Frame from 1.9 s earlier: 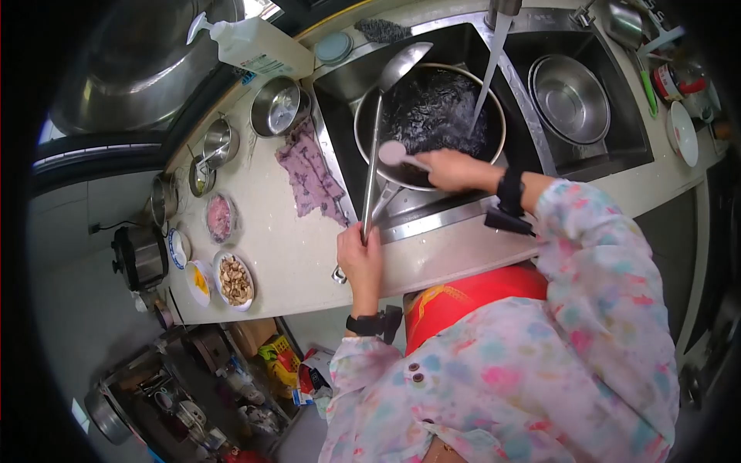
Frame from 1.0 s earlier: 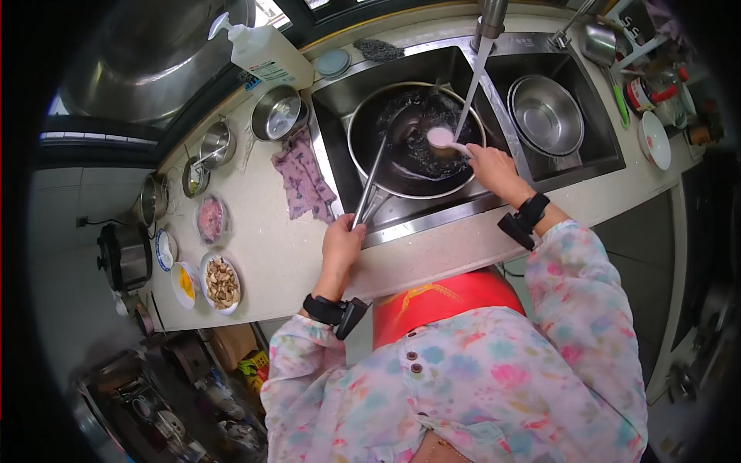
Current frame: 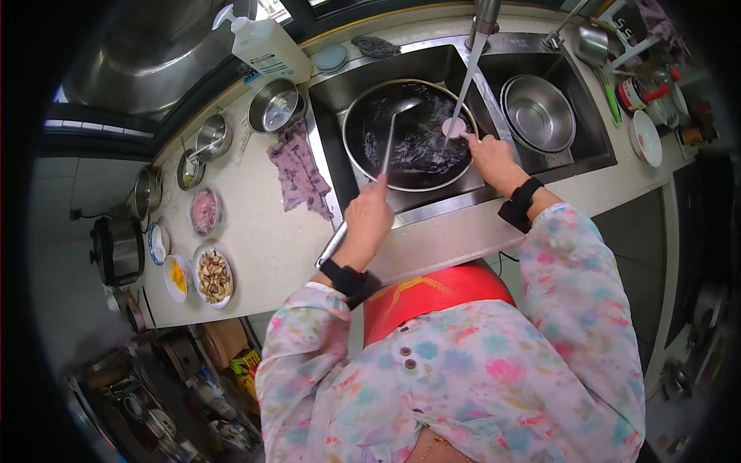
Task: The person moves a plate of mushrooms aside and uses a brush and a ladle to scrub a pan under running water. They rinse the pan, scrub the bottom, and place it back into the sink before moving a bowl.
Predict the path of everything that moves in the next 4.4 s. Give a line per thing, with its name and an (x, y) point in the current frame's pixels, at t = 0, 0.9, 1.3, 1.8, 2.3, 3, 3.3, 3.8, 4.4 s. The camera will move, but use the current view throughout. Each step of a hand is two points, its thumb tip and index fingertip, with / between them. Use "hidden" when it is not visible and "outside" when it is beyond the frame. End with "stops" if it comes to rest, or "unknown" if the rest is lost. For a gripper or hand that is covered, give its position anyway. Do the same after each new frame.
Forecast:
black pan with steel handle: (410, 135) (410, 135) (410, 135) (410, 135) (410, 135) (410, 136) (409, 131) (412, 120) (426, 126)
long steel ladle: (388, 150) (412, 161) (403, 184) (409, 158) (421, 167) (473, 150) (485, 170) (511, 147) (503, 145)
pink dish brush: (465, 134) (486, 147) (539, 111) (561, 125) stops
left hand: (380, 200)/(380, 176) (391, 214)/(402, 187) (405, 225)/(394, 195) (427, 214)/(408, 186) (432, 192)/(421, 188) (344, 249)/(342, 248) (359, 203)/(388, 196) (452, 151)/(458, 151) (425, 203)/(439, 191)
right hand: (480, 151)/(477, 139) (523, 179)/(506, 160) (562, 144)/(558, 124) (504, 15)/(501, 14) (495, 30)/(491, 39) (509, 209)/(506, 178) (527, 237)/(522, 206) (560, 220)/(546, 186) (547, 210)/(532, 180)

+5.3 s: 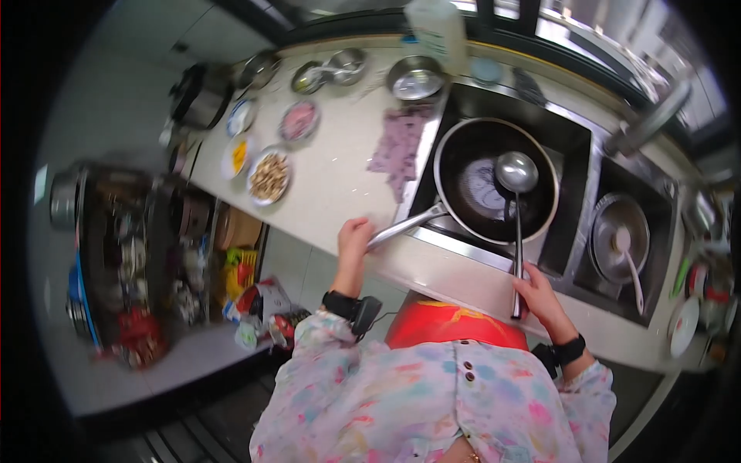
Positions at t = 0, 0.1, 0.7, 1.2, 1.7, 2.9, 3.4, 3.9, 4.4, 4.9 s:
black pan with steel handle: (496, 182) (496, 178) (496, 178) (496, 178) (494, 181) (500, 178) (499, 176) (498, 179) (499, 179) (511, 180)
long steel ladle: (518, 226) (510, 226) (515, 222) (513, 228) (540, 228) (531, 229) (515, 236) (515, 236) (520, 222) (550, 213)
steel faucet lever: hidden hidden (636, 130) hidden hidden (633, 143) (633, 143) (626, 114) (629, 122) (630, 130)
left hand: (370, 223)/(367, 219) (371, 219)/(360, 207) (513, 271)/(514, 247) (518, 274)/(517, 244) (410, 228)/(408, 206) (394, 232)/(391, 218) (393, 231)/(391, 218) (397, 229)/(394, 217) (397, 232)/(395, 220) (430, 244)/(450, 248)
right hand: (514, 282)/(516, 266) (529, 276)/(526, 267) (630, 122)/(628, 114) (574, 231)/(567, 231) (530, 279)/(529, 273) (526, 298)/(541, 274) (615, 204)/(610, 205) (633, 108)/(621, 106) (512, 293)/(527, 259) (563, 290)/(569, 261)

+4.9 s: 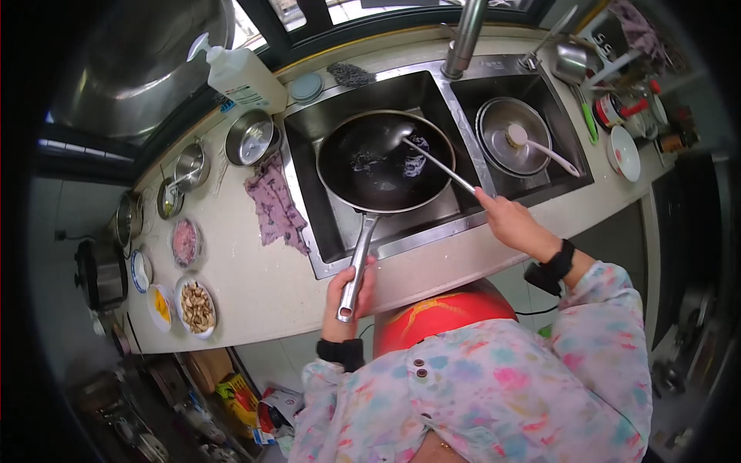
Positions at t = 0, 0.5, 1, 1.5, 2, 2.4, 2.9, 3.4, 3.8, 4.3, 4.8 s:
black pan with steel handle: (386, 162) (400, 156) (387, 171) (380, 167) stops
long steel ladle: (438, 163) (444, 193) (428, 201) (431, 177) stops
left hand: (353, 270)/(374, 259) (395, 259)/(403, 248) (368, 288)/(365, 271) (628, 193)/(628, 187) (649, 141)/(641, 135) (649, 143)/(641, 134) (702, 163)/(699, 167) (716, 214)/(716, 218) (709, 268)/(714, 268) (694, 316)/(699, 314) (667, 343)/(668, 339)
right hand: (495, 216)/(482, 190) (497, 259)/(487, 231) (464, 251)/(458, 247) (624, 188)/(620, 184) (645, 206)/(641, 202) (645, 204)/(641, 200) (637, 200)/(633, 197) (619, 210)/(614, 207) (599, 230)/(595, 226) (579, 239)/(575, 234) (577, 242)/(573, 237)

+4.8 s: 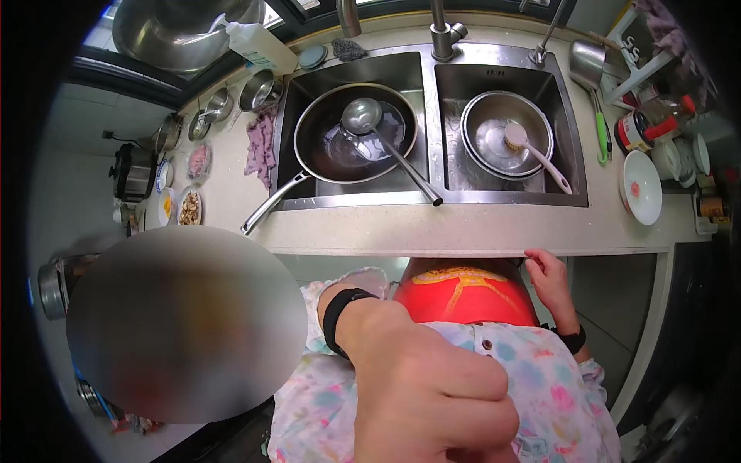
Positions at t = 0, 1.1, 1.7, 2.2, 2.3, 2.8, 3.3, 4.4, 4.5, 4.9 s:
left hand: (464, 447)/(465, 443) outside outside/(434, 458) (414, 462)/(412, 414) outside/(415, 412) outside/(519, 402) outside/(537, 408) (367, 62)/(370, 66) (369, 53)/(373, 54) (383, 51)/(387, 59)
right hand: (530, 263)/(528, 256) (538, 270)/(537, 262) (528, 265)/(528, 258) (524, 262)/(524, 254) (523, 263)/(522, 256) (542, 251)/(540, 244) (538, 243)/(536, 235) (449, 17)/(456, 24) (455, 22)/(462, 29) (461, 31)/(459, 20)

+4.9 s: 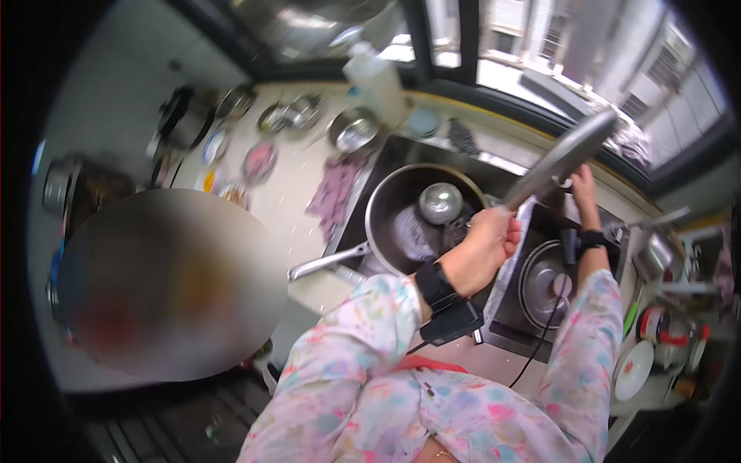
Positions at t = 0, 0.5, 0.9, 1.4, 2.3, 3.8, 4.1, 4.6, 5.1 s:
black pan with steel handle: (423, 220) (423, 220) (423, 220) (425, 225) (436, 229) (425, 223) stops
long steel ladle: (453, 245) (453, 245) (448, 254) (451, 238) (474, 265) (449, 262) (449, 262) (446, 270) (382, 236)
pink dish brush: (563, 292) (563, 292) (563, 292) (563, 292) (563, 292) hidden hidden (567, 305) (501, 287)
left hand: (513, 203)/(513, 217) (444, 221)/(445, 234) (365, 240)/(358, 234) (338, 255)/(332, 249) (362, 265)/(384, 270) (340, 268)/(348, 253) (459, 296)/(468, 279) (455, 297)/(454, 280) (343, 290)/(353, 265)
right hand: (571, 172)/(573, 158) (564, 200)/(564, 196) (449, 321)/(462, 298) (430, 315)/(442, 288) (459, 338)/(470, 313) (556, 221)/(557, 218) (572, 161)/(577, 169) (568, 334)/(576, 322) (509, 332)/(515, 307)

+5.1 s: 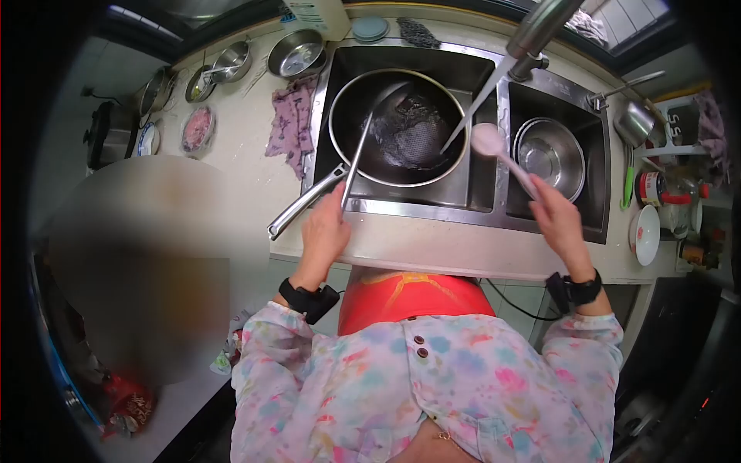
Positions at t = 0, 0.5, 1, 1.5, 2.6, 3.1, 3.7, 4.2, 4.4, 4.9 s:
long steel ladle: (359, 150) (354, 143) (356, 138) (363, 130) (360, 129) (354, 125) (355, 130) (355, 128) (353, 126) (348, 138)
pink dish brush: (508, 163) (417, 135) (414, 159) (404, 182) (410, 119) (417, 108) (452, 145) (448, 166) (421, 135) (467, 158)
left hand: (338, 218)/(342, 185) (303, 211)/(307, 175) (305, 201)/(305, 170) (309, 199)/(312, 164) (314, 198)/(314, 158) (312, 198)/(308, 156) (313, 196)/(312, 158) (318, 199)/(316, 160) (322, 200)/(321, 161) (330, 200)/(340, 163)
right hand: (537, 204)/(536, 176) (431, 150)/(426, 135) (427, 173)/(428, 165) (428, 201)/(423, 183) (416, 138)/(417, 130) (411, 115)/(416, 109) (463, 165)/(462, 149) (461, 187)/(454, 170) (420, 155)/(423, 151) (455, 178)/(456, 179)

